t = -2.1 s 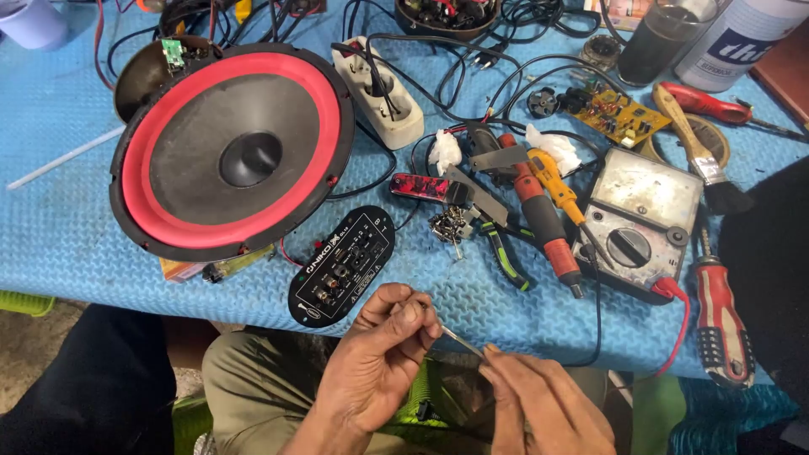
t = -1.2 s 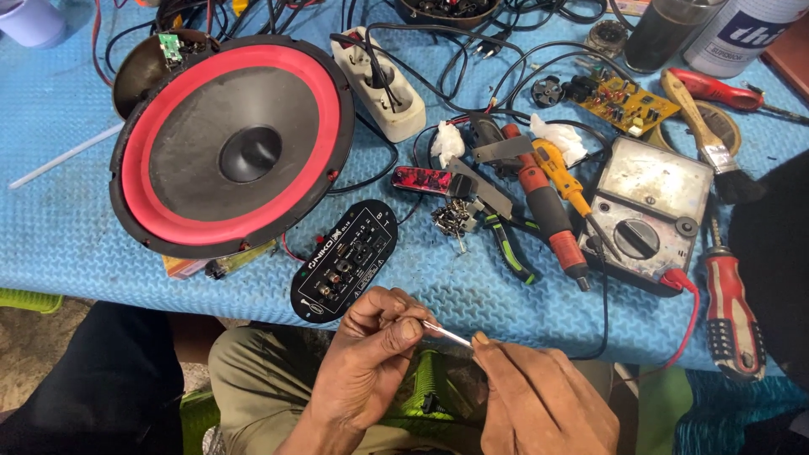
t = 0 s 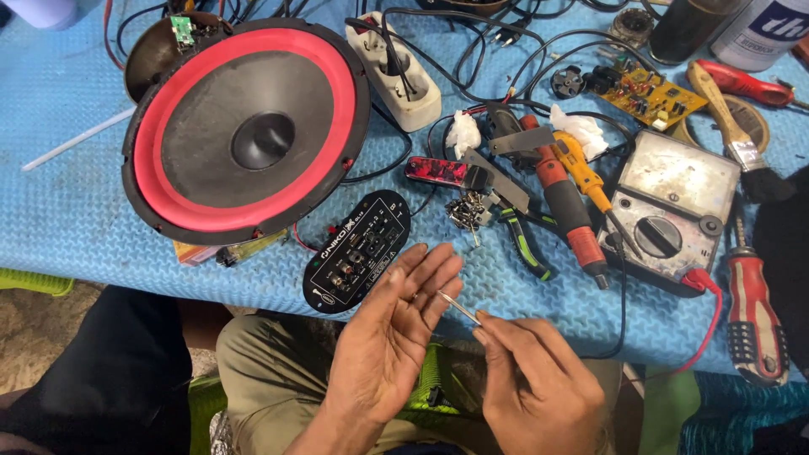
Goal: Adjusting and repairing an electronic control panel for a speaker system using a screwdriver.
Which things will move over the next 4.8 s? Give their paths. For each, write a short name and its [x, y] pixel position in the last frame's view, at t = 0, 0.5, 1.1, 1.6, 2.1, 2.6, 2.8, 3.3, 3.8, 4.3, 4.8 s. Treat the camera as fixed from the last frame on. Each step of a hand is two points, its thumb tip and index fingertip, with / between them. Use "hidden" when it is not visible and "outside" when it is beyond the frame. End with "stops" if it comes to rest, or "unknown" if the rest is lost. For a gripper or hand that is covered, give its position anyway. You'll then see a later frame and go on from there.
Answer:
black oval amplifier control panel: [356, 252] [356, 252] [356, 252] [356, 252] [354, 250] [347, 249] [342, 250] [351, 258] [354, 265] [357, 263] [373, 278]
thin silver screwdriver bit: [474, 318] [481, 320] [451, 318] [482, 290] [492, 267] [494, 270] [489, 271] [428, 238] [430, 227] [435, 239] [430, 253]
left hand: [398, 273]/[427, 251] [434, 303]/[441, 255] [436, 340]/[451, 263] [420, 329]/[434, 262] [352, 262]/[330, 243] [343, 267]/[295, 248] [340, 273]/[264, 242] [339, 262]/[333, 242] [351, 259]/[347, 242] [346, 255]/[334, 259] [369, 277]/[351, 291]
right hand: [484, 324]/[478, 324] [497, 341]/[479, 328] [446, 336]/[445, 329] [465, 318]/[472, 303] [476, 277]/[477, 273] [479, 277]/[480, 274] [472, 280]/[476, 276] [414, 246]/[409, 234] [417, 243]/[411, 227] [418, 248]/[419, 239] [405, 263]/[414, 248]

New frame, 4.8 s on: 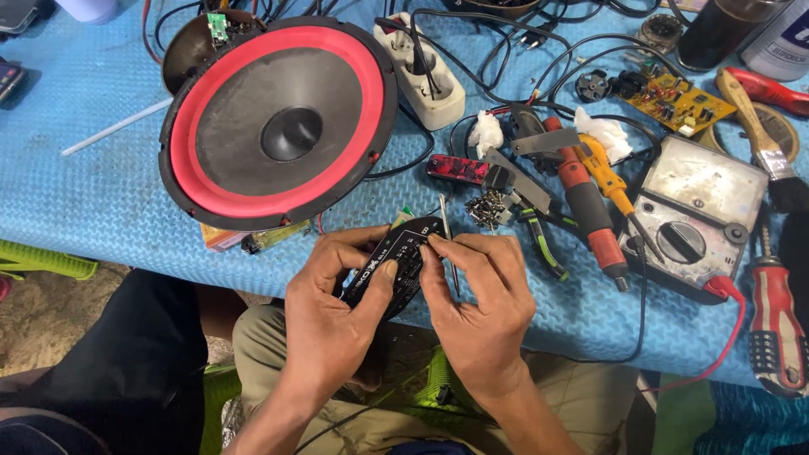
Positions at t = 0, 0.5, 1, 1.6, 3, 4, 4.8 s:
black oval amplifier control panel: [392, 268] [391, 273] [394, 276] [396, 277] [403, 281] stops
thin silver screwdriver bit: [450, 245] [448, 249] [450, 252] [453, 256] [458, 259] stops
left hand: [389, 266]/[371, 279] [391, 272]/[370, 287] [396, 280]/[376, 291] [397, 283]/[383, 288] [404, 286]/[389, 295] stops
right hand: [425, 254]/[434, 239] [427, 261]/[434, 249] [432, 269]/[437, 254] [430, 269]/[439, 261] [439, 270]/[444, 266] [442, 272]/[450, 262] [445, 265]/[448, 260]

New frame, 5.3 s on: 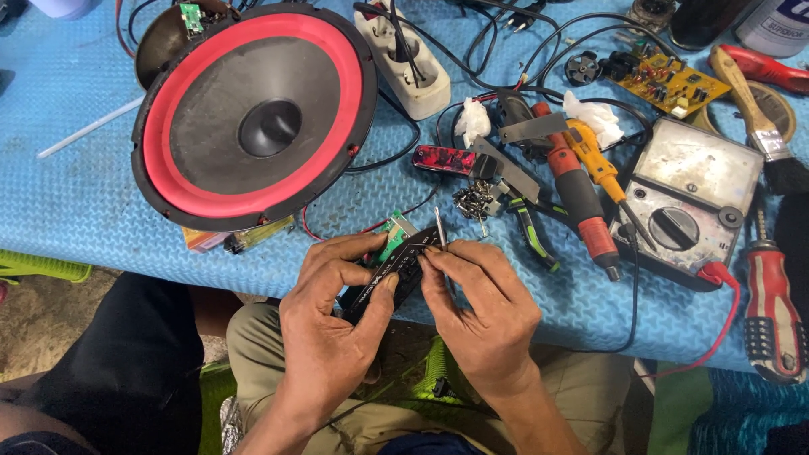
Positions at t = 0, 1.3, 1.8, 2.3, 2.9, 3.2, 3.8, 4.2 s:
black oval amplifier control panel: [391, 274] [390, 271] [390, 268] [376, 264] stops
thin silver screwdriver bit: [445, 253] [446, 249] [448, 243] [470, 245] [459, 253] [474, 251] [468, 255] [468, 255]
yellow-handled screwdriver: [602, 169] [602, 169] [602, 169] [602, 169] [602, 169] [602, 169] [597, 164] [630, 160]
left hand: [391, 277]/[371, 292] [392, 275]/[374, 285] [389, 266]/[373, 277] [379, 263]/[360, 268] [368, 256]/[349, 265] [367, 256]/[349, 267] [372, 256]/[355, 261] [372, 256]/[353, 259]
right hand: [426, 264]/[431, 257] [428, 266]/[432, 254] [428, 253]/[434, 241] [471, 268]/[472, 255] [457, 257]/[459, 245] [466, 258]/[475, 253] [605, 183]/[609, 161] [645, 183]/[649, 147]

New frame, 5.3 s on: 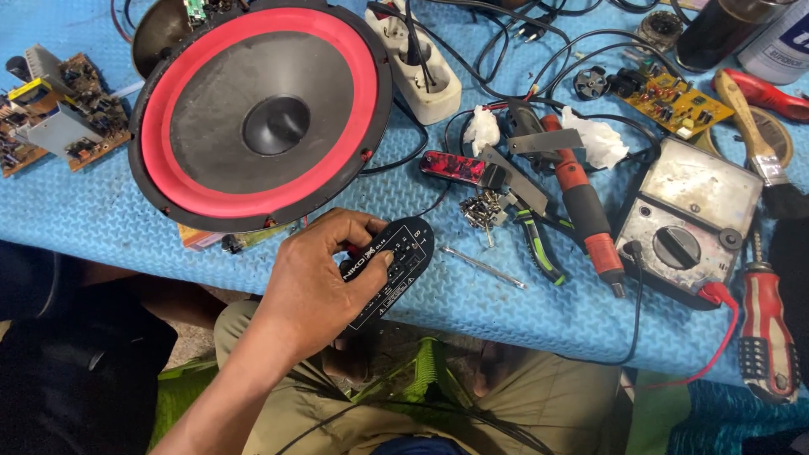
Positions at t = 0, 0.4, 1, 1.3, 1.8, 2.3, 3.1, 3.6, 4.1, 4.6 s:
yellow-handled screwdriver: [588, 373] [569, 444] [543, 310] [533, 303] [530, 298] [527, 296] [532, 283] [528, 287] [518, 272] [520, 279]
left hand: [385, 257]/[365, 257] [386, 261]/[379, 238] [390, 255]/[391, 234] stops

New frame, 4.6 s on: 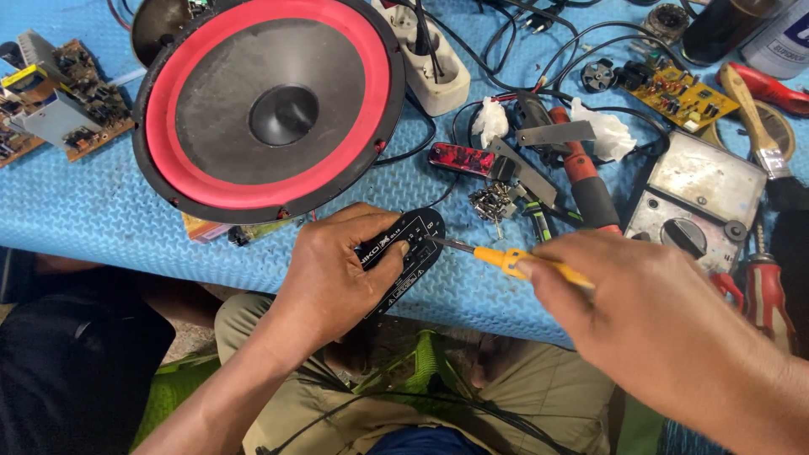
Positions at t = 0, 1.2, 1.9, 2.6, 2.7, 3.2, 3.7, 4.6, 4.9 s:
yellow-handled screwdriver: [535, 268] [516, 280] [520, 275] [516, 274] [520, 274] [497, 260] [528, 267] [528, 262] [544, 251]
right hand: [535, 286]/[528, 269] [576, 278]/[494, 259] [503, 290]/[497, 273] [502, 295]/[514, 279] [500, 270]/[515, 305] [574, 271]/[508, 255] [519, 290]/[514, 260] [524, 281]/[519, 256] [516, 267]/[573, 229]

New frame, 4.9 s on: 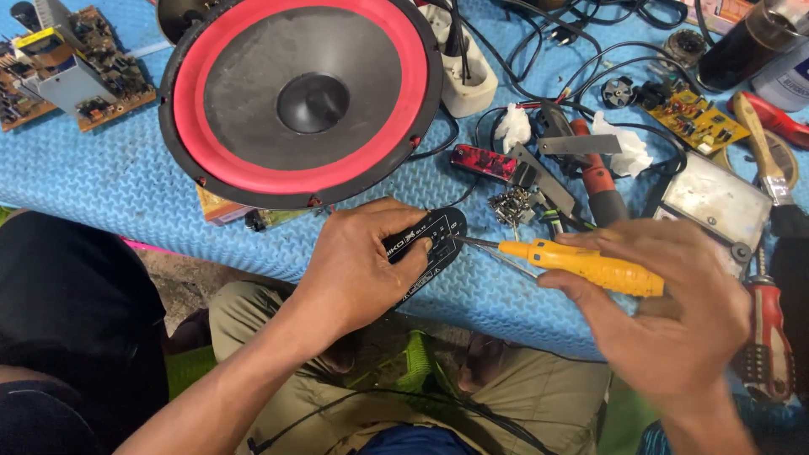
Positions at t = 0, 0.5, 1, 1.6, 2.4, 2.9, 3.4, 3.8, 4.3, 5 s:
yellow-handled screwdriver: [571, 262] [581, 262] [579, 270] [573, 278] [571, 285] [571, 275] [653, 291] [672, 270] [652, 270] [637, 281]
right hand: [541, 275]/[603, 243] [593, 267]/[718, 221] [601, 293]/[719, 238] [596, 300]/[707, 264] [578, 299]/[704, 268] [591, 299]/[678, 263] [674, 309]/[736, 325] [655, 296]/[682, 314] [644, 304]/[668, 289] [585, 303]/[653, 298]

